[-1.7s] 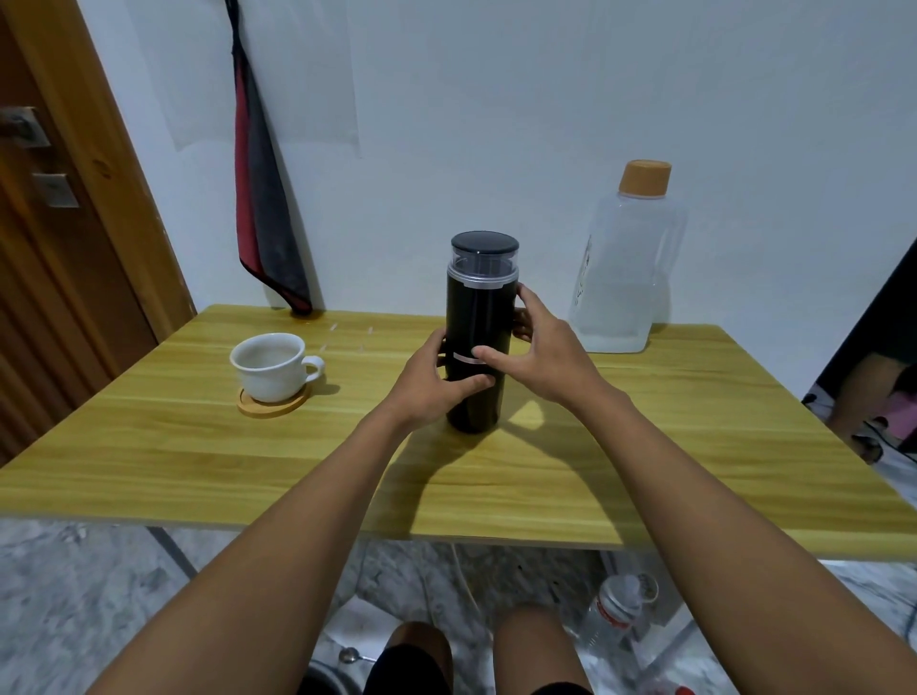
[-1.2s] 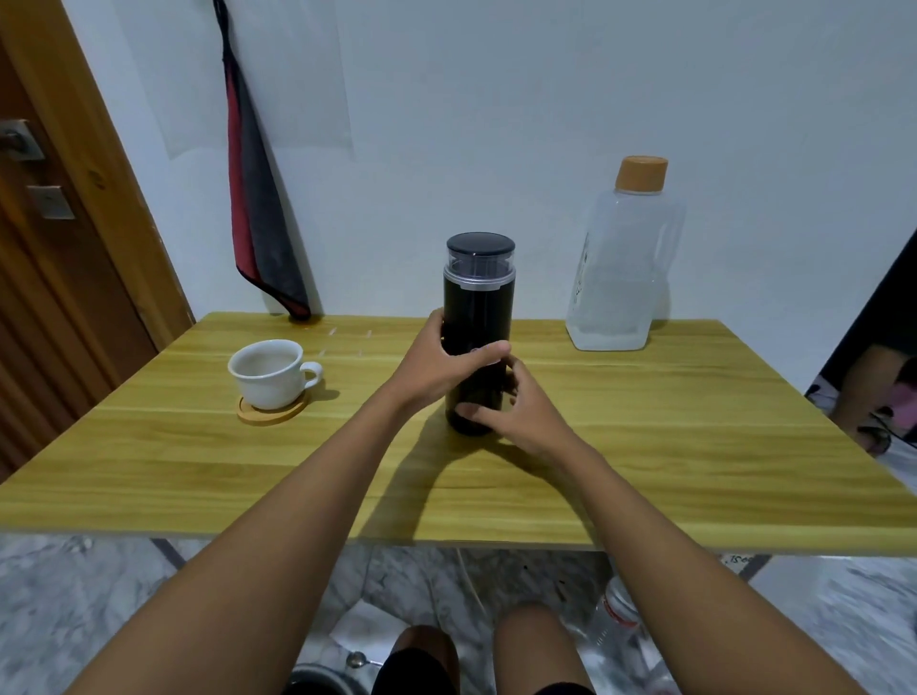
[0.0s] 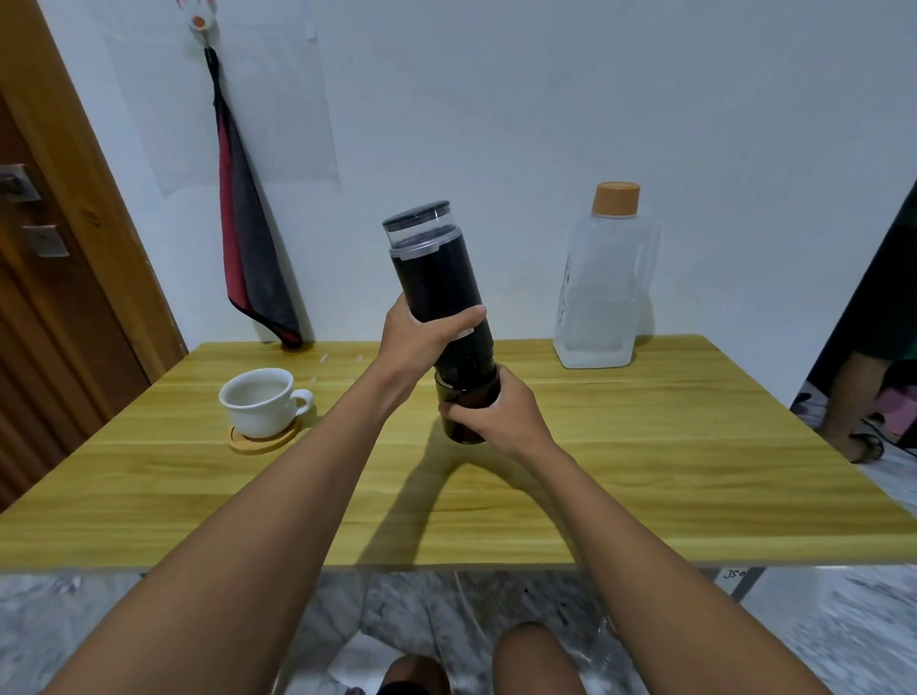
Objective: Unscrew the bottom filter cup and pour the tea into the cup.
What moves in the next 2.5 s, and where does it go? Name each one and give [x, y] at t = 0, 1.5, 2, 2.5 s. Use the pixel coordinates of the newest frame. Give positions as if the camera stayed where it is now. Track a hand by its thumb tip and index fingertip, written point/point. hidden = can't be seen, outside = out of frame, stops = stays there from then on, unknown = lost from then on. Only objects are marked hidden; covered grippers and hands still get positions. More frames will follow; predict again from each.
black thermos body with clear lid: [436, 282] [423, 306] [443, 353] [431, 355]
translucent brown cup: [468, 407] [520, 386] [527, 377] [512, 380]
black round filter holder: [464, 367] [433, 380] [439, 421] [435, 423]
left hand: [483, 314]/[459, 292] [461, 339]/[425, 306] [470, 388]/[438, 349] [463, 398]/[421, 350]
right hand: [442, 408]/[466, 375] [492, 392]/[529, 352] [499, 381]/[534, 343] [481, 388]/[516, 345]

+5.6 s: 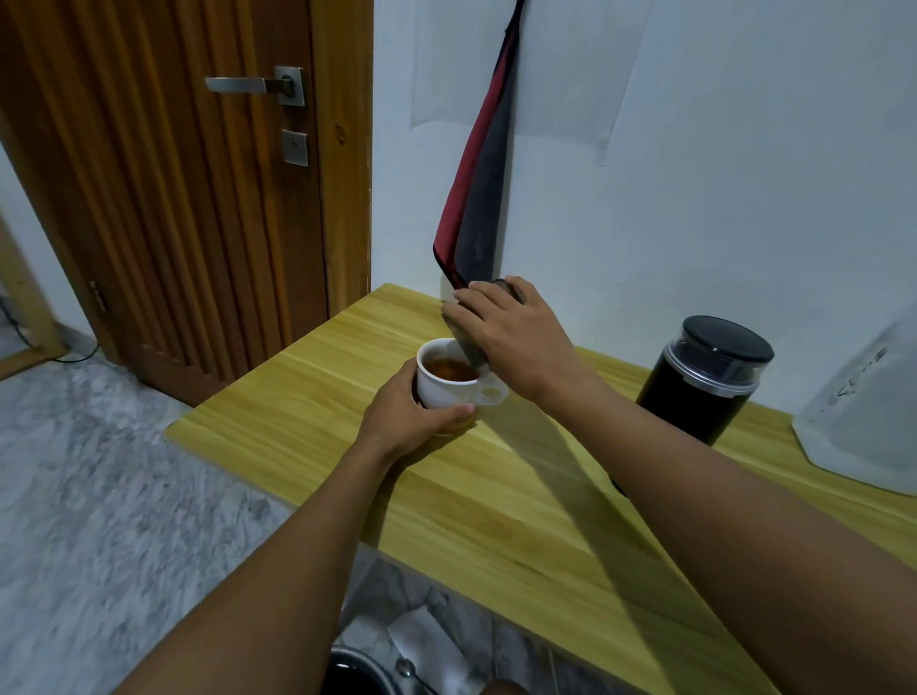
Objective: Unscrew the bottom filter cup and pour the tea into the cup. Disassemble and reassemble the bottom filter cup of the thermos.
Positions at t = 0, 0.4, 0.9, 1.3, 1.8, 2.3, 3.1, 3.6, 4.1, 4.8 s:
black thermos body with clear lid: [692, 401] [692, 401] [692, 401] [692, 401] [692, 401] [688, 388] [720, 276] [702, 258] [718, 263] [673, 255]
translucent brown cup: [481, 321] [492, 326] [545, 373] [744, 633] outside [912, 580] outside stops
black round filter holder: [634, 475] [634, 475] [634, 475] [634, 475] [634, 475] [642, 464] [703, 397] [694, 381] [696, 388] [697, 407]
left hand: [474, 405]/[441, 356] [473, 407]/[439, 356] [474, 405]/[410, 342] [483, 378]/[444, 329] [698, 437]/[632, 366] [718, 430]/[664, 372] [767, 322]/[719, 289] [763, 294]/[698, 269] [776, 303]/[711, 277] [736, 283]/[668, 263]
right hand: [485, 340]/[454, 302] [497, 338]/[470, 298] [498, 393]/[519, 317] [560, 483]/[587, 395] [728, 497]/[799, 454] [752, 484]/[811, 452] [671, 415]/[728, 369] [696, 407]/[727, 375] [670, 424]/[743, 380] [671, 428]/[762, 421]

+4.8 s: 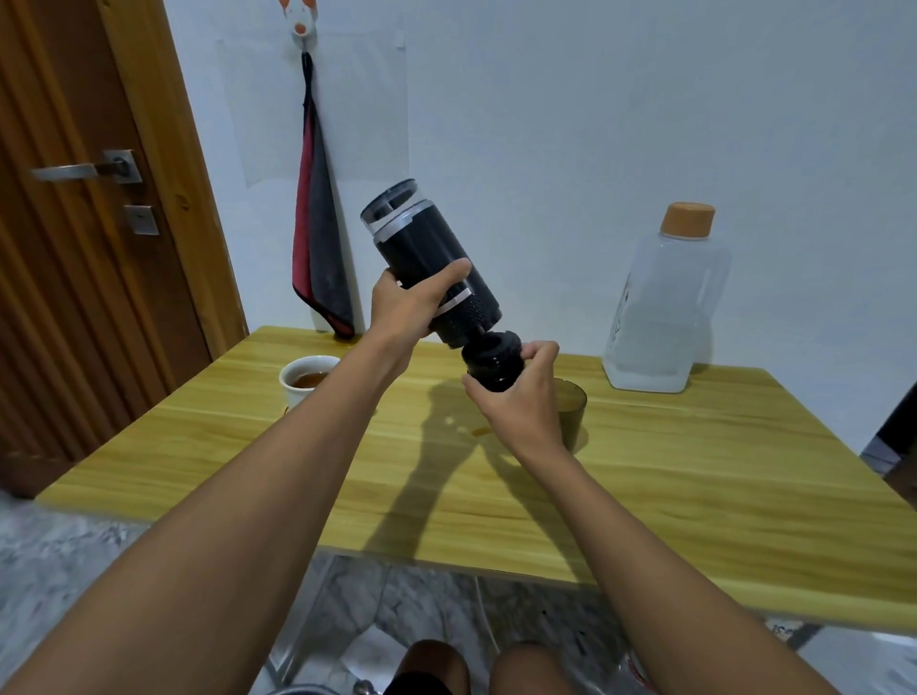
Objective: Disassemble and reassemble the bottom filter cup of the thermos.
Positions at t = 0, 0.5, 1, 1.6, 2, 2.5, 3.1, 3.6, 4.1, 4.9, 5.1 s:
black thermos body with clear lid: [424, 255] [430, 363] [440, 377] stops
black round filter holder: [493, 361] [515, 364] [509, 375] [494, 396] [491, 414] [490, 423] [479, 455] stops
small black capsule: [491, 344] [512, 346] [508, 357] [492, 375] [489, 387] [490, 395] [509, 372] [535, 349] [575, 341] [565, 355] [566, 358]
left hand: [465, 266]/[435, 262] [458, 387]/[428, 353] [463, 403]/[425, 357] [487, 402]/[488, 380] [492, 414]/[500, 384] [491, 420]/[499, 388] [479, 469]/[477, 431] [506, 432]/[488, 381] [583, 412]/[552, 364] [585, 399]/[565, 356] [568, 372]/[551, 342]
right hand: [465, 378]/[519, 357] [487, 380]/[529, 337] [482, 391]/[526, 346] [467, 424]/[506, 366] [506, 380]/[496, 362] [489, 399]/[483, 370] [513, 354]/[510, 344] [534, 333]/[536, 325] [565, 330]/[575, 329] [564, 338]/[579, 328] [579, 324]/[586, 315]

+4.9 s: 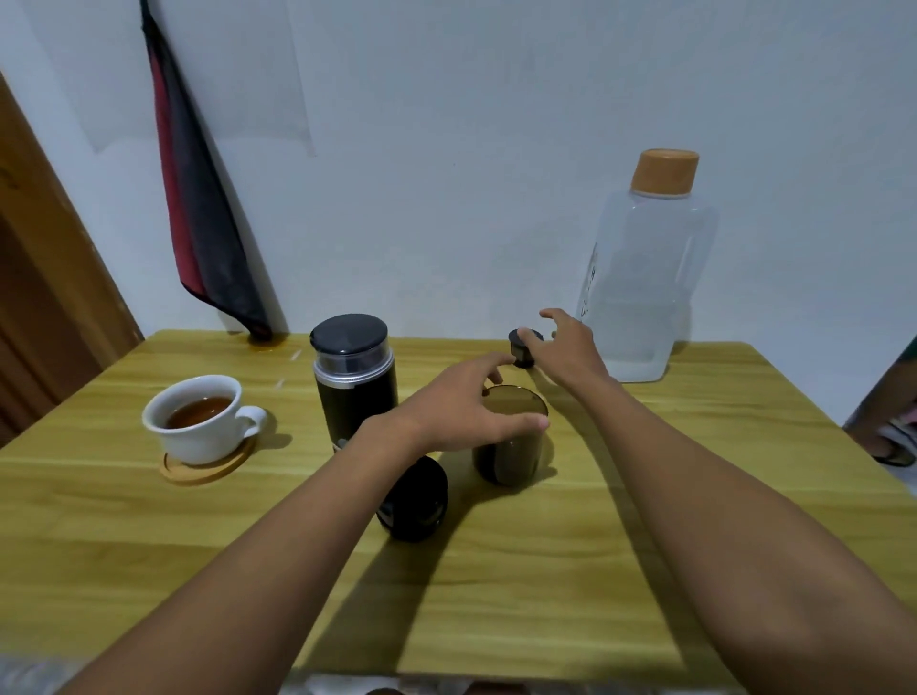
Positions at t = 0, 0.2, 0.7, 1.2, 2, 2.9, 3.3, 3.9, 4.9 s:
black thermos body with clear lid: [357, 396] [357, 396] [357, 396] [360, 396] [334, 299] [318, 274] [326, 273] [337, 272] [334, 268]
black round filter holder: [414, 499] [414, 499] [414, 499] [416, 485] [410, 426] [406, 401] [410, 395] [426, 392] [429, 384]
left hand: [544, 416]/[520, 355] [520, 388]/[499, 343] [298, 381]/[294, 387] [395, 428]/[345, 377] [382, 313]/[367, 307] [365, 289]/[370, 292] [374, 287]/[377, 291] [383, 284]/[383, 290] [383, 276]/[387, 288]
right hand: [521, 327]/[539, 312] [536, 313]/[544, 300] [373, 544]/[428, 431] [386, 523]/[429, 445] [389, 460]/[437, 392] [417, 394]/[403, 385] [432, 386]/[423, 381] [469, 365]/[437, 372] [462, 357]/[426, 369]

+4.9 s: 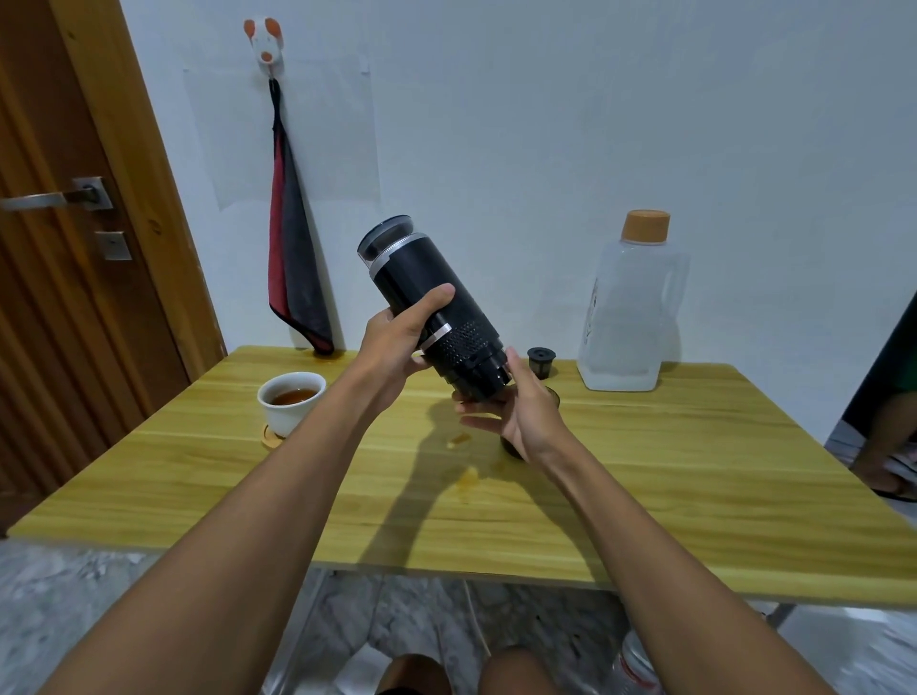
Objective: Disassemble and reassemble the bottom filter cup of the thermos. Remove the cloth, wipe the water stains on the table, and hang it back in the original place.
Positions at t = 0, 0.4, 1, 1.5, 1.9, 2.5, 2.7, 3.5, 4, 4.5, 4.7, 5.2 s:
black thermos body with clear lid: [418, 287] [418, 285] [418, 290] [413, 286] [425, 270] [434, 272] [438, 274] [458, 276] [469, 287] [473, 293] stops
translucent brown cup: [529, 423] [529, 423] [529, 423] [525, 413] [494, 403] [482, 397] [480, 398] [471, 359] [471, 355] [470, 361] stops
left hand: [451, 292]/[447, 303] [451, 290]/[448, 301] [449, 297]/[438, 302] [447, 296]/[430, 295] [458, 285]/[449, 281] [465, 293]/[455, 285] [470, 293]/[458, 284] [485, 288]/[473, 270] [490, 303]/[473, 284] [491, 308]/[467, 290] [460, 285]/[426, 272] [324, 215]/[302, 212]
right hand: [499, 348]/[472, 360] [483, 355]/[475, 366] [506, 368]/[514, 364] [495, 424]/[535, 387] [480, 409]/[494, 361] [467, 389]/[474, 358] [462, 391]/[467, 362] [454, 357]/[478, 317] [457, 352]/[479, 323] [457, 355]/[480, 328] [464, 318]/[493, 295] [350, 215]/[351, 214]

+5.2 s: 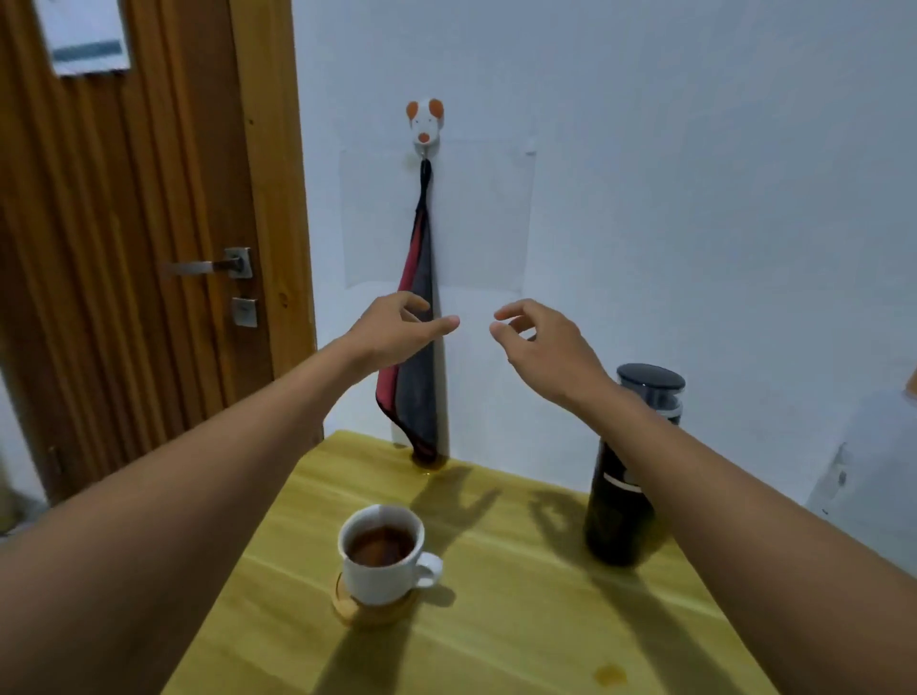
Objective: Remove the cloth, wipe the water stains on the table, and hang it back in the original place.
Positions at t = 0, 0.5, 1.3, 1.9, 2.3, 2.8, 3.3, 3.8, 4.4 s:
red and gray cloth: [411, 358] [413, 338] [460, 286] [732, 539] outside outside [663, 685] outside outside
left hand: [458, 314]/[431, 304] [417, 276]/[409, 271] [452, 200]/[455, 206] [710, 372]/[703, 376] [698, 576]/[697, 574] [500, 675]/[525, 633] [495, 639]/[499, 605] [494, 646]/[497, 610] [489, 642]/[498, 612]
right hand: [492, 320]/[492, 317] [414, 228]/[433, 236] [492, 146]/[485, 152] [808, 282]/[778, 281] [724, 541]/[721, 552] outside [572, 658]/[573, 606] outside/[674, 658] outside/[549, 672]

